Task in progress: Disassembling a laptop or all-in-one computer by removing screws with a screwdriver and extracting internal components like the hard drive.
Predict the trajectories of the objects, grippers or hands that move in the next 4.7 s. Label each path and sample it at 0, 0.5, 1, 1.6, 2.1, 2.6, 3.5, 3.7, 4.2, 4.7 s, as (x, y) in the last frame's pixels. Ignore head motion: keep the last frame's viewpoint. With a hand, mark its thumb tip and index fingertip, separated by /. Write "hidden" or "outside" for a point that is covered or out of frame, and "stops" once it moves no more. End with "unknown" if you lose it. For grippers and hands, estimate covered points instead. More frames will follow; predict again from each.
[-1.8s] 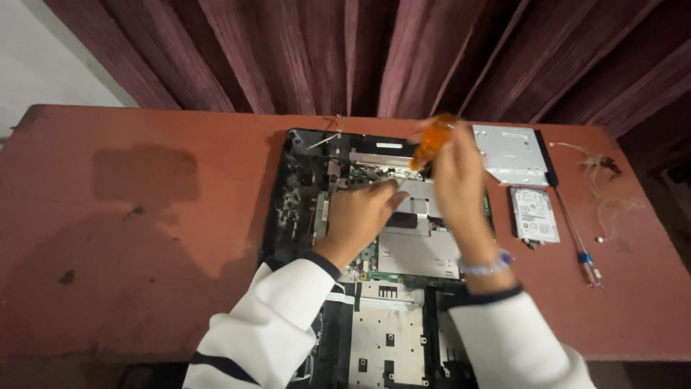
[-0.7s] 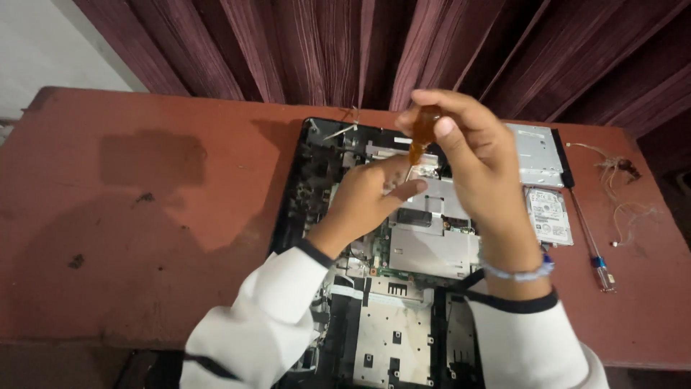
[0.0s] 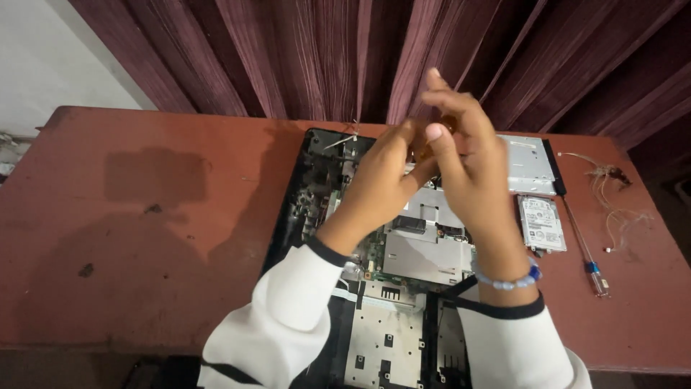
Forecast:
orange-handled screwdriver: (423, 148) (411, 145) (408, 160) (401, 149) (413, 153) (404, 145) (429, 157) (441, 156) (469, 152) (454, 179)
left hand: (440, 158)/(435, 131) (435, 152)/(423, 126) (428, 166)/(421, 145) (421, 158)/(407, 144) (433, 165)/(417, 145) (435, 167)/(421, 142) (458, 176)/(434, 175) (470, 178)/(441, 172) (485, 163)/(460, 149) (466, 180)/(454, 173)
right hand: (430, 125)/(424, 114) (425, 125)/(420, 108) (414, 135)/(408, 109) (396, 138)/(422, 118) (427, 117)/(411, 114) (479, 121)/(471, 78) (455, 169)/(463, 153) (455, 170)/(462, 154) (467, 157)/(477, 144) (442, 139)/(462, 132)

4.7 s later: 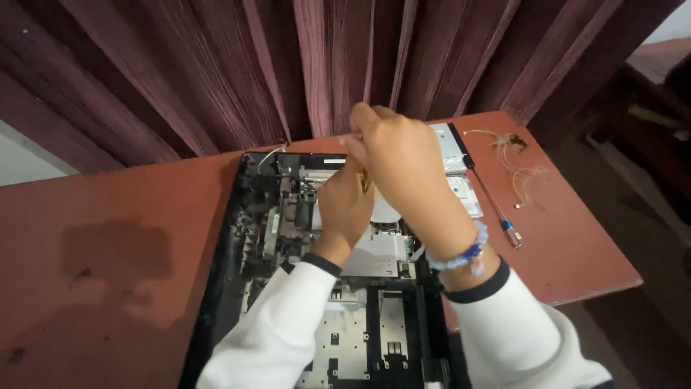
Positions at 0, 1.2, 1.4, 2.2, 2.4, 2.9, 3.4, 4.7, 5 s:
orange-handled screwdriver: (364, 175) (360, 181) (365, 179) (363, 176) (355, 175) (369, 182) (354, 167) (370, 193) (376, 177)
left hand: (375, 175)/(366, 170) (388, 187)/(368, 173) (384, 190)/(375, 151) (379, 188)/(360, 148) (375, 191)/(369, 158) (380, 197)/(377, 167) (369, 179)/(375, 166) (368, 194)/(369, 191) (385, 195)/(380, 184)
right hand: (345, 142)/(361, 134) (355, 158)/(367, 143) (372, 164)/(349, 137) (347, 152)/(382, 132) (356, 156)/(348, 139) (376, 160)/(378, 157) (359, 168)/(331, 162) (386, 180)/(356, 184) (364, 187)/(348, 157)

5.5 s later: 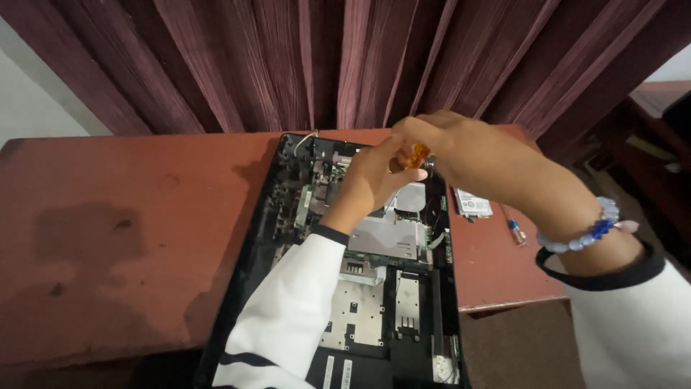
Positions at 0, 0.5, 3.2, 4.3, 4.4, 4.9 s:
orange-handled screwdriver: (411, 159) (430, 164) (541, 372) (415, 238) stops
open black computer chassis: (349, 259) (349, 259) (399, 304) (381, 302) stops
left hand: (423, 173)/(411, 155) (415, 190)/(403, 166) (233, 259)/(228, 244) (229, 332)/(226, 321) stops
right hand: (426, 164)/(412, 140) (444, 166)/(441, 149) (552, 376)/(562, 381) (425, 214)/(441, 214) (424, 213)/(440, 212) (425, 210)/(440, 208)

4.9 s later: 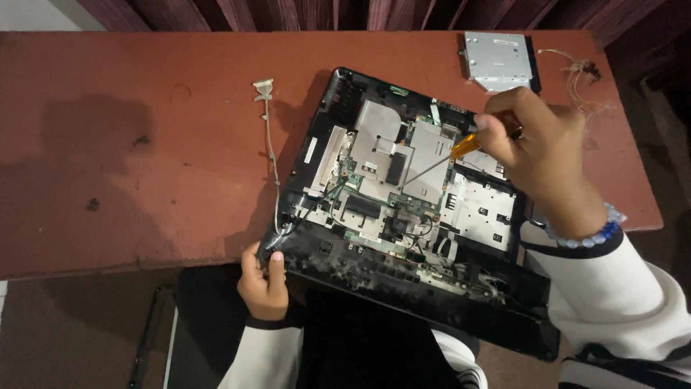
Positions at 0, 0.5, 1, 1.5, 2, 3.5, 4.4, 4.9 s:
orange-handled screwdriver: (464, 147) (458, 144) (440, 144) (431, 140) (428, 125) (392, 125) (395, 138) (392, 128)
left hand: (274, 255)/(269, 246) (239, 249)/(227, 237) (429, 163)/(432, 154) (430, 158)/(408, 164) (422, 160)/(410, 167) (397, 152)/(384, 151) (374, 170)/(388, 167) (399, 154)/(387, 149)
right hand: (479, 119)/(491, 115) (475, 127)/(475, 119) (442, 119)/(441, 113) (436, 125)/(472, 103) (430, 142)/(429, 97) (380, 119)/(395, 98) (394, 165)/(391, 122) (420, 142)/(384, 101)

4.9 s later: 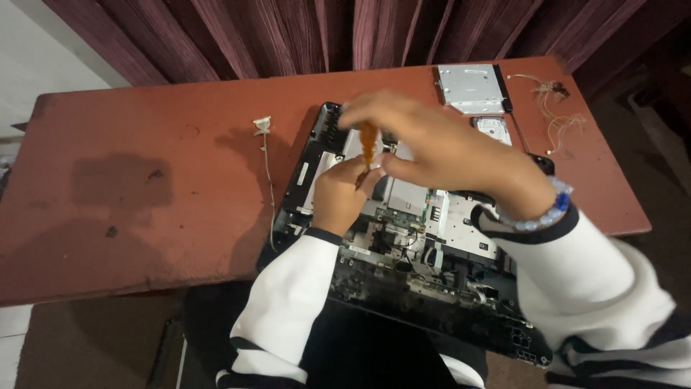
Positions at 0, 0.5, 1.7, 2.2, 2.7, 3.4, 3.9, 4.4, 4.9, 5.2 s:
orange-handled screwdriver: (367, 146) (263, 191) (201, 306) (271, 322) (417, 354) hidden hidden (531, 242) (564, 215) (381, 168)
open black computer chassis: (406, 226) (406, 226) (406, 226) (406, 226) (406, 226) (383, 219) (384, 221) stops
silver metal shield plate: (395, 186) (376, 172) (251, 290) outside hidden hidden hidden hidden hidden hidden
pale display cable with connector: (269, 175) (269, 175) (269, 175) (269, 175) (269, 175) (269, 175) (186, 271) (375, 310) (358, 296) (358, 296)
left hand: (380, 170)/(369, 167) (325, 187)/(314, 192) (239, 311)/(230, 307) (280, 363)/(269, 358) outside (252, 310)/(246, 310) (231, 254)/(232, 256) (354, 316)/(345, 307) (312, 301)/(306, 278) (317, 186)/(318, 170)
right hand: (385, 153)/(351, 121) (379, 205)/(393, 174) outside/(349, 377) outside outside/(393, 349) (542, 221)/(543, 196) unknown

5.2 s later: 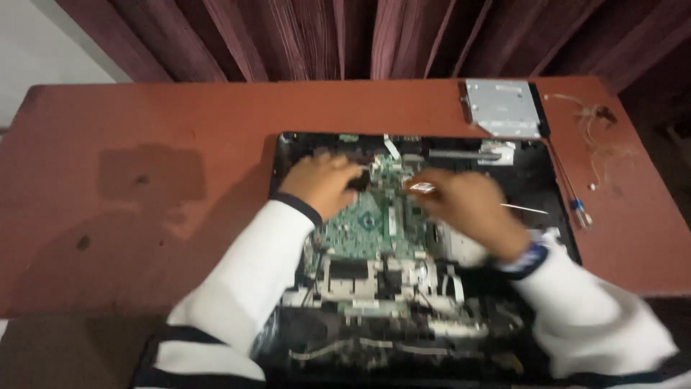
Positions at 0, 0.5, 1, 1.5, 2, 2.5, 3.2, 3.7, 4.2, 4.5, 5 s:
orange-handled screwdriver: (430, 189) (398, 188) (395, 188) (393, 197) (411, 186) (402, 200) (398, 247) (407, 281) (411, 268) stops
coin cell battery: (352, 198) (351, 191) (418, 89) (465, 94) stops
left hand: (353, 198)/(356, 179) (348, 200)/(347, 194) (416, 92)/(416, 92) (471, 80)/(462, 79) (388, 214)/(393, 174) (377, 240)/(384, 179) (392, 189)/(388, 182) (394, 180)/(385, 186) (395, 178)/(398, 170) (396, 183)/(385, 167) (386, 187)/(375, 179)
right hand: (416, 205)/(419, 188) (398, 198)/(401, 181) (401, 200)/(404, 179) (394, 206)/(402, 194) (405, 200)/(409, 177) (385, 213)/(390, 181) (427, 246)/(410, 234) (431, 281)/(400, 236) (420, 278)/(400, 233) stops

